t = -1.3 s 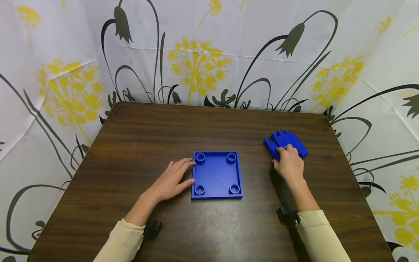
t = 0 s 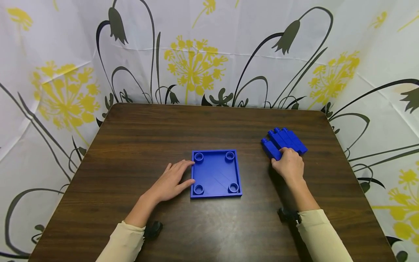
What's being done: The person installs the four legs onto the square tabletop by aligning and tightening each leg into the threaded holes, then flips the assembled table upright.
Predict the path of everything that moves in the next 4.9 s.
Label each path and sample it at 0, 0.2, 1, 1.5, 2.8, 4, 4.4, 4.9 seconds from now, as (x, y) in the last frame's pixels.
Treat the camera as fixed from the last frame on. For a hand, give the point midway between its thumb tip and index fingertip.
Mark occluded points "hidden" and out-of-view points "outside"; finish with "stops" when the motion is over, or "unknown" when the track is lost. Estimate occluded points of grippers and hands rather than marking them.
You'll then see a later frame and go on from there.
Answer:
blue square table leg: (272, 150) (272, 149) (268, 140) (227, 139) (200, 148) (201, 147) stops
right hand: (267, 154) (267, 152) (256, 136) (217, 134) (188, 146) stops

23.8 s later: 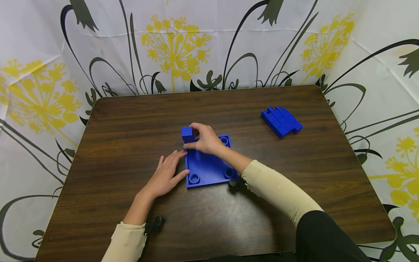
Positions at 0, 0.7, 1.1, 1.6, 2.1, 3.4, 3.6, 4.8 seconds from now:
right hand: (179, 140) (179, 140) (179, 140) (179, 140) (179, 140) (263, 123) (263, 124) (265, 130)

